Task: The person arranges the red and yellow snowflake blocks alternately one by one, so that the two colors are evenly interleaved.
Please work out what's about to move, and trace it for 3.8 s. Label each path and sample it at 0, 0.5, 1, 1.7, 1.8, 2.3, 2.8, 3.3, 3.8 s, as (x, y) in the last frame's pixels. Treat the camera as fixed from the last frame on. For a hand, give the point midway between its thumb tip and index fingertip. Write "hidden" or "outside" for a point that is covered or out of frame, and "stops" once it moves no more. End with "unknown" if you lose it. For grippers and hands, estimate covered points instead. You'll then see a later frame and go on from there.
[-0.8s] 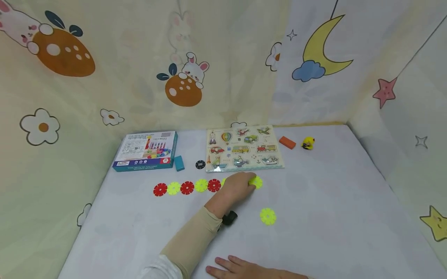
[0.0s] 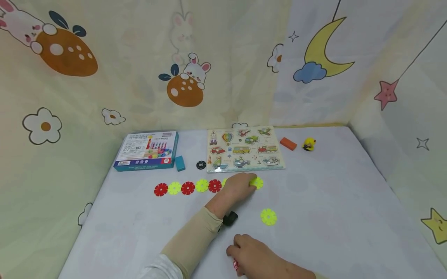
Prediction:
red snowflake block: (237, 266) (246, 264) (250, 238) (272, 180) stops
left hand: (258, 184) (258, 184) (258, 184) (258, 185) (258, 185) (259, 186) (273, 185) stops
right hand: (234, 269) (246, 267) (249, 241) (272, 181) (272, 181) (275, 184) (276, 184) (270, 215) (269, 221)

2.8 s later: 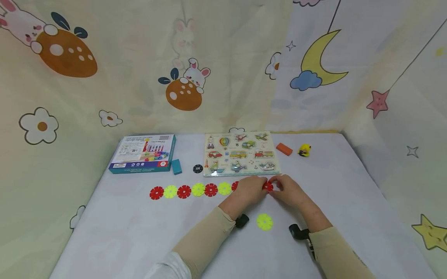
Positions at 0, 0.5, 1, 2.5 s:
yellow snowflake block: (265, 222) (264, 222) (266, 221) (282, 182)
right hand: (272, 188) (266, 219) (265, 226) (283, 183)

